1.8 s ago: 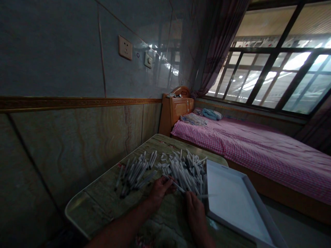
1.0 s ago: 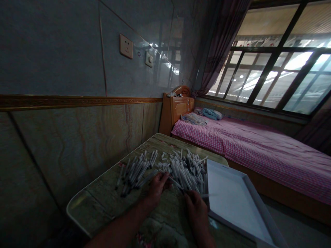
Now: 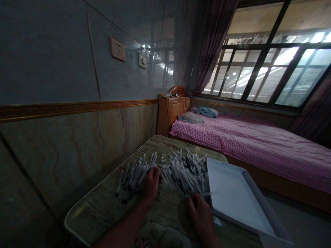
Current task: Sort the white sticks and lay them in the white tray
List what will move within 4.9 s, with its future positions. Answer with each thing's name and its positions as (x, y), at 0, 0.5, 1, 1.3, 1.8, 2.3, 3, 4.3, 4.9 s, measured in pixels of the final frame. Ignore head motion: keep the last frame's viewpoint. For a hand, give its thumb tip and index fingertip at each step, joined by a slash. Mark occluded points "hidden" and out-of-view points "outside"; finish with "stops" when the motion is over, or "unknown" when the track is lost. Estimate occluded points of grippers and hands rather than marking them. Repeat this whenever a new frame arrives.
white pen-like stick: (162, 173) (166, 185) hidden hidden hidden hidden hidden hidden hidden
left hand: (161, 168)/(161, 170) (159, 175)/(161, 171) (150, 177)/(150, 174) (155, 176)/(154, 175) (171, 175)/(170, 176) (175, 180)/(173, 180) (175, 179)/(172, 180) (176, 181)/(173, 180) (171, 176)/(168, 179)
right hand: (189, 197)/(190, 206) (179, 209)/(173, 198) (179, 204)/(174, 202) (181, 204)/(175, 200) (187, 195)/(181, 200) (186, 195)/(184, 204) (188, 193)/(185, 202) (188, 192)/(187, 205) (187, 195)/(184, 193)

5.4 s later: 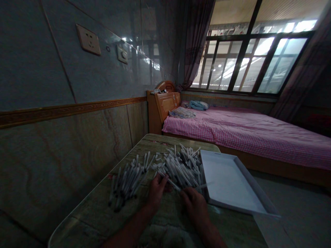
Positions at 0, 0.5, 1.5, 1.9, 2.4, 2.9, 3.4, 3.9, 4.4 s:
white pen-like stick: (172, 183) (151, 173) (163, 181) (163, 181) (163, 181) (163, 181) hidden hidden hidden
white pen-like stick: hidden hidden hidden hidden hidden (155, 173) (174, 185) (166, 176) (170, 180)
left hand: (169, 175)/(167, 178) (149, 166)/(150, 171) (152, 180)/(153, 174) (160, 172)/(157, 168) (146, 176)/(146, 171) (156, 175)/(156, 169) (169, 177)/(168, 177) (161, 168)/(160, 170) (164, 172)/(163, 172)
right hand: (183, 191)/(180, 195) (187, 192)/(187, 197) (178, 200)/(173, 197) (177, 200)/(172, 197) (177, 201)/(172, 201) (179, 199)/(173, 198) (183, 192)/(179, 198) outside (181, 195)/(178, 203)

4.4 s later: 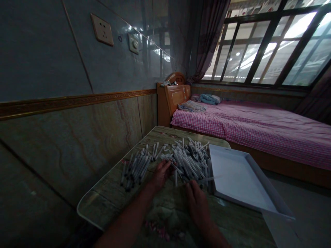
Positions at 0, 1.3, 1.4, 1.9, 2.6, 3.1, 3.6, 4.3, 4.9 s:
white pen-like stick: (177, 169) (181, 173) (181, 172) (181, 172) (180, 171) (178, 171) (158, 161) (173, 171) hidden
left hand: (172, 161)/(171, 162) (179, 167)/(176, 169) (179, 167)/(176, 169) (179, 167)/(176, 168) (176, 165)/(173, 167) (176, 165)/(173, 167) (156, 154)/(156, 160) (171, 168)/(174, 163) (163, 162)/(160, 155)
right hand: (187, 184)/(184, 190) (192, 178)/(190, 188) (191, 180)/(188, 185) (192, 177)/(189, 182) (192, 179)/(189, 183) (191, 180)/(189, 179) (192, 183)/(191, 189) (183, 192)/(177, 189) (184, 189)/(179, 189)

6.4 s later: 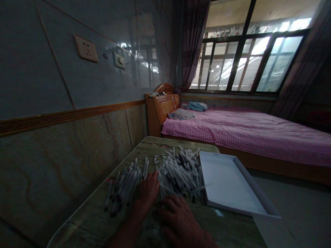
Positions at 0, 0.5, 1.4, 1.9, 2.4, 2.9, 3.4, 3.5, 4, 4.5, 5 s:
white pen-like stick: hidden hidden (160, 175) (170, 187) stops
left hand: (157, 182)/(158, 175) (154, 185)/(157, 177) (161, 182)/(163, 175) (172, 183)/(172, 186) (175, 188)/(173, 186) (176, 186)/(175, 187) (176, 185)/(175, 186) (176, 186)/(175, 187) (176, 188)/(176, 189) (175, 186)/(175, 187) (175, 186)/(174, 187)
right hand: (160, 232)/(155, 216) (168, 209)/(165, 195) (173, 206)/(166, 196) (180, 200)/(174, 198) (186, 191)/(182, 195) (182, 193)/(183, 203) (182, 191)/(182, 200) (182, 192)/(180, 195) (183, 191)/(180, 197) (184, 190)/(181, 199) (183, 190)/(181, 201)

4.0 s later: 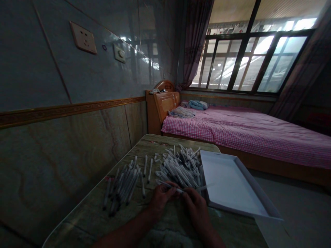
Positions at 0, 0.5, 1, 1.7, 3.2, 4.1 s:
white pen-like stick: (173, 188) (173, 187) (173, 186) (168, 183) (165, 187) hidden
left hand: (178, 188)/(177, 188) (176, 186)/(176, 187) (177, 186)/(176, 187) (173, 179)/(169, 184) (156, 174)/(159, 169) (152, 174)/(154, 166)
right hand: (184, 192)/(181, 196) (186, 190)/(182, 199) (185, 190)/(182, 201) (184, 196)/(181, 196) (171, 209)/(167, 204) (165, 213)/(162, 206)

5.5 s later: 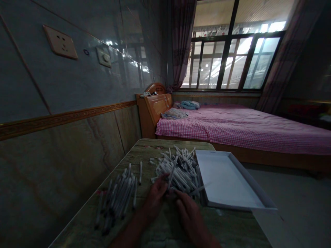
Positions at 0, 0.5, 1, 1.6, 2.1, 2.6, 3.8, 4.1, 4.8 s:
white pen-like stick: (172, 173) (186, 186) (170, 190) (168, 188) (167, 188) (168, 186) (163, 183) (166, 185) (155, 176)
left hand: (168, 183)/(169, 175) (180, 198)/(179, 186) (170, 187)/(171, 188) (170, 185)/(169, 186) (171, 184)/(169, 187) (171, 184)/(169, 187) (165, 179)/(163, 184) (168, 180)/(166, 185) (157, 176)/(156, 176)
right hand: (177, 201)/(172, 192) (182, 197)/(179, 201) (181, 196)/(180, 208) (182, 198)/(178, 200) (182, 197)/(180, 199) (182, 194)/(179, 199) (184, 193)/(185, 186) (181, 197)/(179, 201) (194, 187)/(192, 187)

